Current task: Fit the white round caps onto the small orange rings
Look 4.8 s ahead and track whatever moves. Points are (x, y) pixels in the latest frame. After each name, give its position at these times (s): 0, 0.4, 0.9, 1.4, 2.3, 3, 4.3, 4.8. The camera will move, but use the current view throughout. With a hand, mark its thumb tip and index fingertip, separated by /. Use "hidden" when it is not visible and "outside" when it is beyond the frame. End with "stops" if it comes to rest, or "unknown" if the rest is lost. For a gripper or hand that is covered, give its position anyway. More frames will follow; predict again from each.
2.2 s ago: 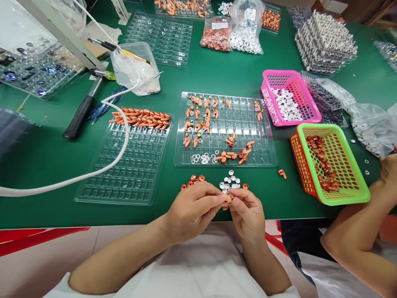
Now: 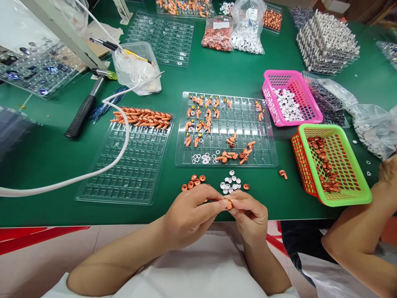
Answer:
left hand: (217, 206)/(228, 207) (217, 205)/(227, 207) (218, 204)/(229, 207) (216, 203)/(227, 204) (215, 206)/(229, 206) (221, 205)/(234, 202) (232, 205)/(230, 201) (230, 204)/(232, 198)
right hand: (230, 210)/(234, 205) (229, 211)/(234, 206) (229, 210)/(233, 205) (228, 209)/(232, 204) (228, 210)/(230, 205) (231, 208)/(235, 203) (232, 208)/(232, 205) (232, 205)/(233, 195)

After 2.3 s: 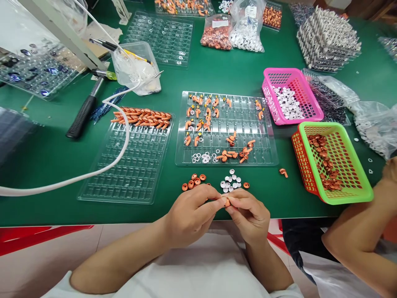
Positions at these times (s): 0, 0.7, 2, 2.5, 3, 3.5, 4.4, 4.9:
left hand: (215, 204)/(229, 204) (221, 204)/(234, 200) (232, 204)/(230, 199) (230, 202)/(232, 196) (231, 199)/(229, 196) (232, 201)/(227, 197) (231, 198)/(227, 197) (229, 198)/(225, 200)
right hand: (228, 208)/(230, 203) (231, 206)/(235, 201) (232, 207)/(232, 204) (232, 204)/(233, 194) (232, 201)/(231, 192) (232, 200)/(230, 191) (230, 200)/(230, 193) (229, 200)/(230, 195)

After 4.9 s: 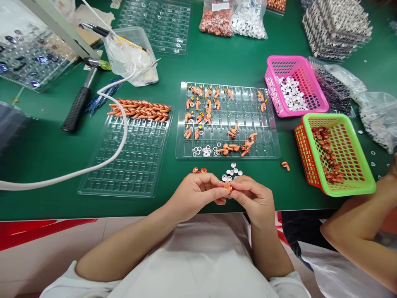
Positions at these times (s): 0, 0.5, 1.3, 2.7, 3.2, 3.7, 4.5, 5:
left hand: (231, 191)/(227, 193) (230, 193)/(228, 194) (230, 195)/(226, 197) (226, 193)/(226, 190) (226, 197)/(225, 197) (227, 199)/(226, 198) (226, 195)/(225, 194) (225, 195)/(229, 191)
right hand: (231, 193)/(232, 188) (230, 195)/(233, 189) (229, 196)/(231, 190) (227, 196)/(225, 193) (226, 200)/(224, 197) (227, 199)/(223, 197) (225, 197)/(224, 191) (230, 195)/(225, 186)

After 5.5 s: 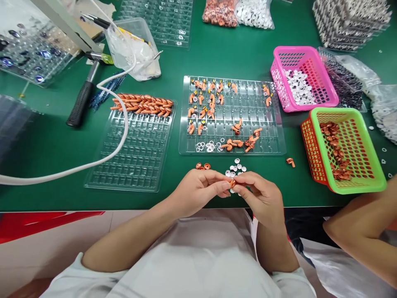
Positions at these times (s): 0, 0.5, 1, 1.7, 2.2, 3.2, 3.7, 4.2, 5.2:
small orange plastic earbud shell: (232, 184) (233, 179) (230, 185) (231, 190) (231, 194) (231, 200) (231, 198) (232, 199) (234, 196)
left hand: (232, 185)/(237, 184) (234, 178)/(239, 180) (233, 185)/(233, 182) (234, 188)/(235, 185) (234, 196)/(227, 189) (232, 201)/(228, 201) (231, 199)/(229, 202) (232, 201)/(229, 203) (237, 195)/(231, 201)
right hand: (235, 186)/(234, 181) (239, 184)/(234, 178) (241, 189)/(229, 183) (238, 192)/(233, 187) (235, 199)/(231, 186) (265, 160)/(269, 173) (234, 203)/(226, 191) (235, 205)/(225, 190) (238, 199)/(227, 188)

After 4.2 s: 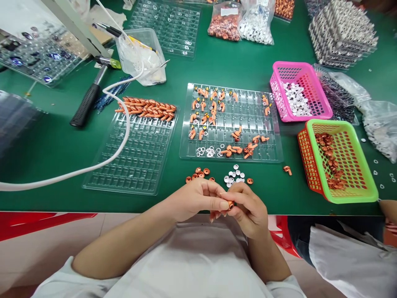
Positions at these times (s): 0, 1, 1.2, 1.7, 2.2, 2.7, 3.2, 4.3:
left hand: (231, 207)/(227, 209) (235, 201)/(230, 207) (235, 202)/(228, 207) (233, 204)/(231, 212) (233, 205)/(230, 212) (232, 203)/(229, 210) (232, 206)/(226, 213) (234, 211)/(227, 217)
right hand: (233, 211)/(224, 195) (236, 205)/(226, 194) (235, 206)/(225, 195) (234, 210)/(225, 199) (235, 210)/(226, 198) (233, 209)/(227, 197) (233, 212)/(225, 200) (232, 219)/(227, 203)

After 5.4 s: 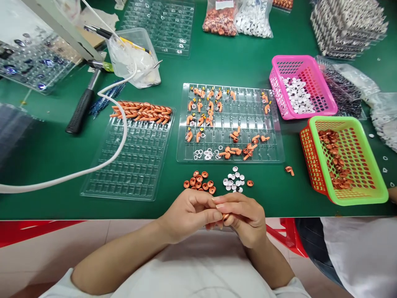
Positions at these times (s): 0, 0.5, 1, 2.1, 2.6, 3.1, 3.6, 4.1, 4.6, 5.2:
small orange plastic earbud shell: (225, 217) (230, 208) (231, 212) (229, 202) (226, 204) (224, 200) (223, 196) (234, 195) stops
left hand: (229, 214)/(225, 223) (232, 207)/(233, 212) (232, 216)/(235, 213) (229, 213)/(232, 184) (231, 215)/(238, 190) (228, 209)/(234, 188) (229, 205)/(233, 183) (233, 213)/(234, 186) (241, 212)/(238, 187) (233, 205)/(237, 190)
right hand: (227, 221)/(221, 210) (235, 212)/(229, 201) (234, 216)/(226, 204) (231, 206)/(225, 195) (230, 209)/(224, 197) (229, 207)/(224, 193) (228, 202)/(222, 190) (232, 201)/(235, 188) (242, 186)/(233, 177) (234, 197)/(235, 178)

